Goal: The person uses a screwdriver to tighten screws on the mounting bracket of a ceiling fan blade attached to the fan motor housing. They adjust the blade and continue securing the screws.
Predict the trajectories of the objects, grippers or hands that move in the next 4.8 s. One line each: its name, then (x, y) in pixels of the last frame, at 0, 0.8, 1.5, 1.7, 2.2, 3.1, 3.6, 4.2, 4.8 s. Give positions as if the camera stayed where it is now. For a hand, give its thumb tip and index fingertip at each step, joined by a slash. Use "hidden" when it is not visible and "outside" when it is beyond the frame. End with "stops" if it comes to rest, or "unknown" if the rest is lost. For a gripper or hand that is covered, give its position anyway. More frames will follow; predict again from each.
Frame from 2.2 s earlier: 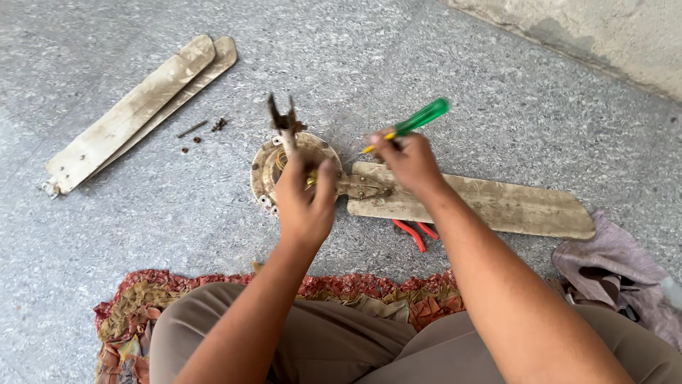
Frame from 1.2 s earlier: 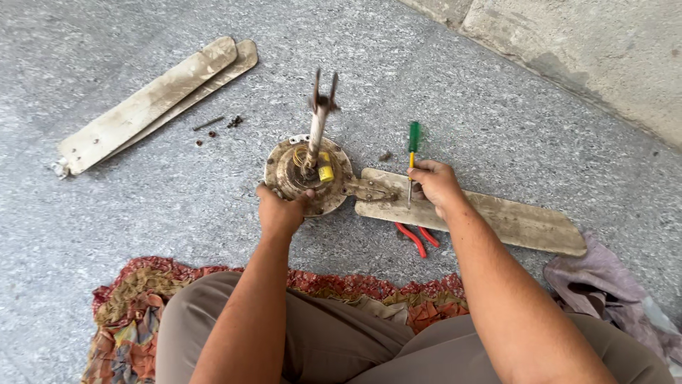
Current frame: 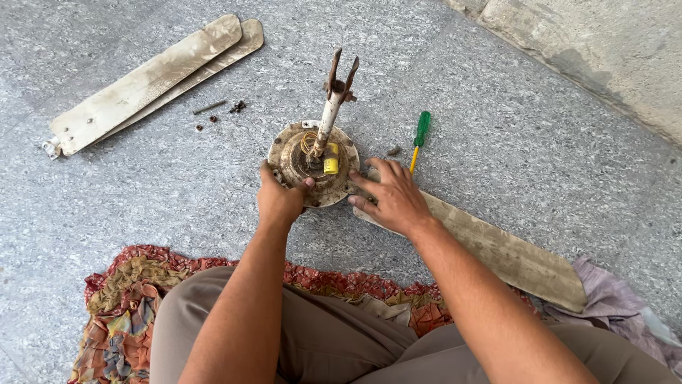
dirty fan blade with bracket: (476, 242) (477, 244) (481, 244) (482, 245) (478, 248) (475, 249) (476, 254) (474, 254) (475, 222)
left hand: (312, 181)/(264, 164) (312, 179)/(265, 162) (313, 179)/(264, 163) (313, 179)/(264, 161) (313, 181)/(265, 164) (307, 165)/(284, 177) (304, 164)/(281, 178) (311, 162)/(278, 169) (309, 156)/(282, 154)
right hand: (354, 204)/(354, 178) (345, 216)/(348, 196) (357, 225)/(368, 176) (358, 226)/(369, 176) (355, 226)/(376, 167) (352, 228)/(370, 176) (349, 226)/(369, 178) (354, 232)/(365, 175) (366, 236)/(364, 182)

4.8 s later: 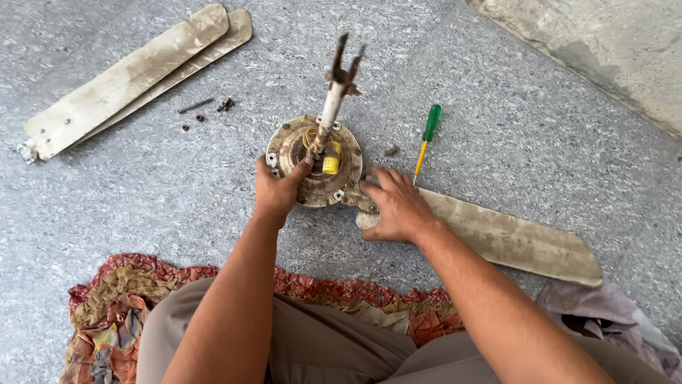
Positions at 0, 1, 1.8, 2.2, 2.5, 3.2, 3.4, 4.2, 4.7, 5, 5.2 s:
green-handled screwdriver: (425, 142) (425, 142) (435, 139) (420, 115) (408, 115) (397, 138) (407, 134) (406, 140) (395, 147) (405, 150) (410, 152)
fan motor housing with downrod: (314, 159) (319, 160) (325, 161) (331, 161) (334, 168) stops
dirty fan blade with bracket: (482, 230) (487, 251) (503, 244) stops
left hand: (310, 158)/(280, 154) (316, 162)/(265, 162) (321, 170)/(284, 180) (302, 163)/(271, 166) (340, 169)/(340, 174) (393, 146)/(380, 109) (417, 143)/(414, 102) (418, 151)/(410, 122) (399, 153)/(396, 132) (400, 154)/(393, 133) (404, 162)/(398, 135)
right hand: (367, 241)/(366, 185) (363, 237)/(377, 166) (418, 172)/(431, 169) (402, 159)/(401, 157) (379, 155)/(379, 154) (380, 167)/(375, 163) (381, 169)/(380, 166) (376, 168)/(377, 175) (415, 149)/(406, 125) (393, 151)/(406, 132) (395, 151)/(404, 134)

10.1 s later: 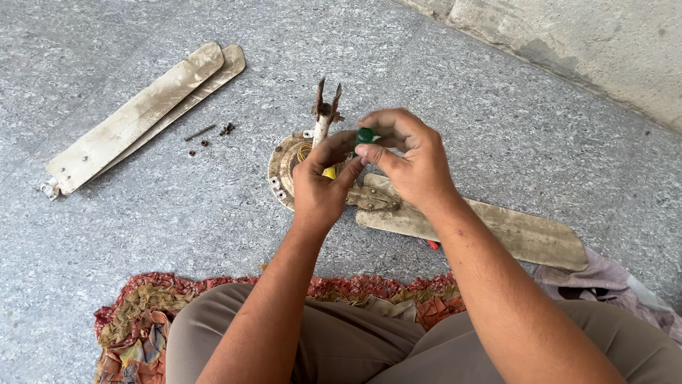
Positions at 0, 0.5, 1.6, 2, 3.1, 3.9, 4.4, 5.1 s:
green-handled screwdriver: (363, 142) (358, 133) stops
left hand: (366, 161)/(356, 137) (358, 151)/(352, 129) (354, 149)/(348, 133) (354, 150)/(352, 132) stops
right hand: (358, 148)/(363, 129) (359, 135)/(355, 108) (356, 129)/(353, 106) (361, 122)/(358, 98) (359, 126)/(357, 106) (354, 129)/(359, 115) (359, 124)/(356, 109) (358, 126)/(358, 115)

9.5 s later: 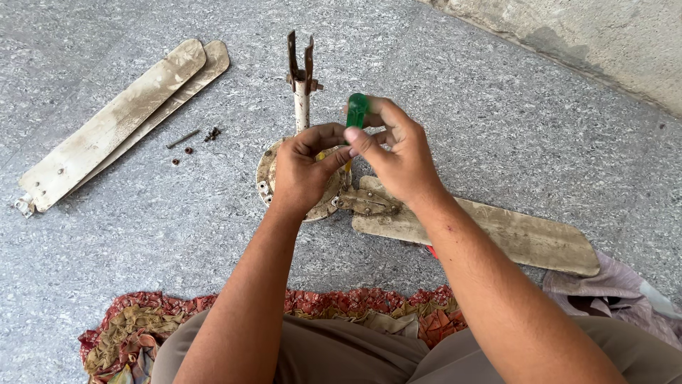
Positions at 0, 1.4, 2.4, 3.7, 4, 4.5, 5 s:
left hand: (353, 152)/(347, 133) (352, 150)/(347, 133) (341, 148)/(340, 136) (333, 146)/(335, 136) (335, 147)/(335, 141) (332, 142)/(332, 136) (335, 149)/(335, 145)
right hand: (350, 134)/(349, 112) (346, 138)/(347, 111) (347, 136)/(344, 112) (342, 140)/(337, 115) (341, 142)/(337, 125) (347, 138)/(338, 122) (339, 147)/(340, 132)

